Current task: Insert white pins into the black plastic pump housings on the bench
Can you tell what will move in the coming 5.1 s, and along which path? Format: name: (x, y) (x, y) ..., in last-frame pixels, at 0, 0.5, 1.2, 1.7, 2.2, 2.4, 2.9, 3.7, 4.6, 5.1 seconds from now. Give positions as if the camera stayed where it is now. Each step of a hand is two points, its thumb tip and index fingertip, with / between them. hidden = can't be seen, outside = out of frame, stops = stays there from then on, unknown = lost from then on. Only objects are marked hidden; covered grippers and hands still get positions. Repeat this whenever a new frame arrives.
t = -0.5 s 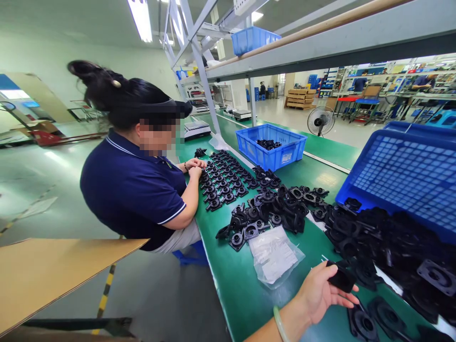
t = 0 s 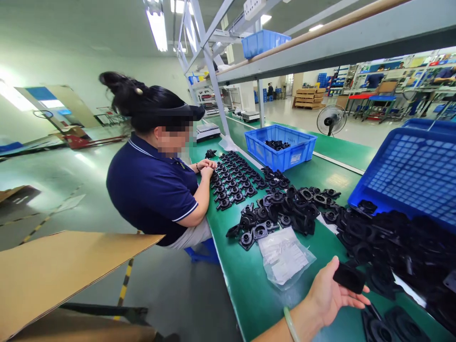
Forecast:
black plastic pump housing: (349, 278) (326, 254) (323, 252) (329, 255) (331, 260) (334, 265) (338, 269) (354, 294) (348, 291) (355, 302)
white pin: hidden hidden hidden hidden (364, 286) (345, 299) (359, 302) (369, 305) (356, 306) hidden
left hand: (329, 258)/(363, 283) (322, 247)/(330, 252) (322, 244)/(323, 249) (323, 246)/(327, 252) (327, 251)/(332, 256) (330, 254)/(335, 260) (333, 254)/(339, 261) (358, 278)/(357, 297) (366, 297)/(353, 300) (362, 286)/(363, 298)

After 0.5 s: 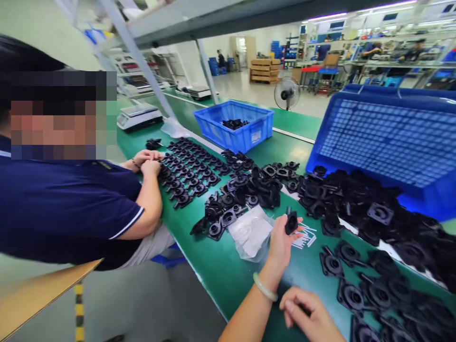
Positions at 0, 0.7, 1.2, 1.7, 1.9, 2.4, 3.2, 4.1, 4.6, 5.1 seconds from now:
black plastic pump housing: (291, 223) (288, 222) (293, 223) (296, 227) (298, 230) (301, 232) (315, 248) (310, 247) (316, 253) (314, 249)
white pin: hidden hidden hidden (322, 239) (308, 254) (319, 252) (325, 252) (317, 256) hidden hidden
left hand: (286, 218)/(294, 220) (286, 216)/(289, 219) (287, 217)/(292, 221) (291, 220)/(296, 223) (294, 222)/(299, 225) (296, 221)/(302, 225) (316, 234)/(317, 249) (322, 247)/(313, 253) (319, 240)/(321, 248) (324, 245)/(316, 247)

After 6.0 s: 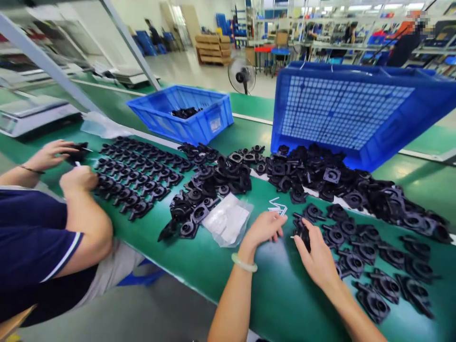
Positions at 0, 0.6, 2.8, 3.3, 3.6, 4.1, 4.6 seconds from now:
black plastic pump housing: (303, 234) (285, 251) hidden hidden hidden hidden hidden
black plastic pump housing: (304, 226) (304, 226) (302, 227) (296, 232) (294, 224) (289, 223) (293, 233)
left hand: (287, 219)/(283, 228) (279, 211)/(277, 217) (304, 230)/(301, 225) (304, 232)/(304, 228) (299, 218)/(296, 217) (291, 215)/(291, 217) (298, 221)/(296, 226)
right hand: (298, 240)/(302, 223) (285, 253)/(285, 238) (263, 307)/(253, 291) unknown

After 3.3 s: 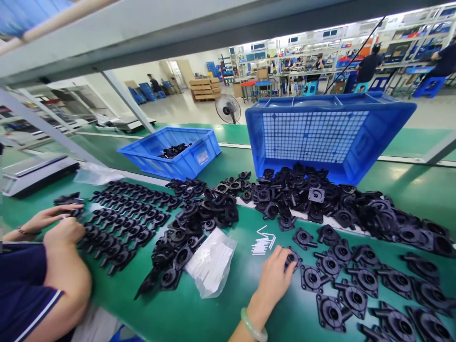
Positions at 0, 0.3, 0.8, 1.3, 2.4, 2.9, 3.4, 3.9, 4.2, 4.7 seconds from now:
black plastic pump housing: (290, 260) (285, 252) (278, 254) (286, 264) (289, 266) (288, 269) (286, 270) (247, 243) (234, 242) (236, 240)
left hand: (293, 262)/(293, 257) (282, 249)/(281, 247) (271, 248)/(274, 249) (280, 253)/(281, 259) (281, 260)/(287, 258) (284, 259)/(288, 259) (285, 258)/(286, 259) (243, 233)/(246, 234) (229, 233)/(232, 234) (227, 234)/(236, 234)

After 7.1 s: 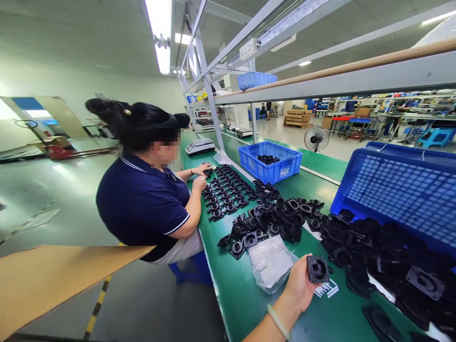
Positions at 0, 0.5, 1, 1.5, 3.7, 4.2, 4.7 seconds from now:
black plastic pump housing: (318, 270) (318, 270) (318, 271) (345, 311) (340, 309) (346, 318) (349, 324)
white pin: hidden (284, 272) (336, 311) (360, 325) hidden (359, 332) (364, 338)

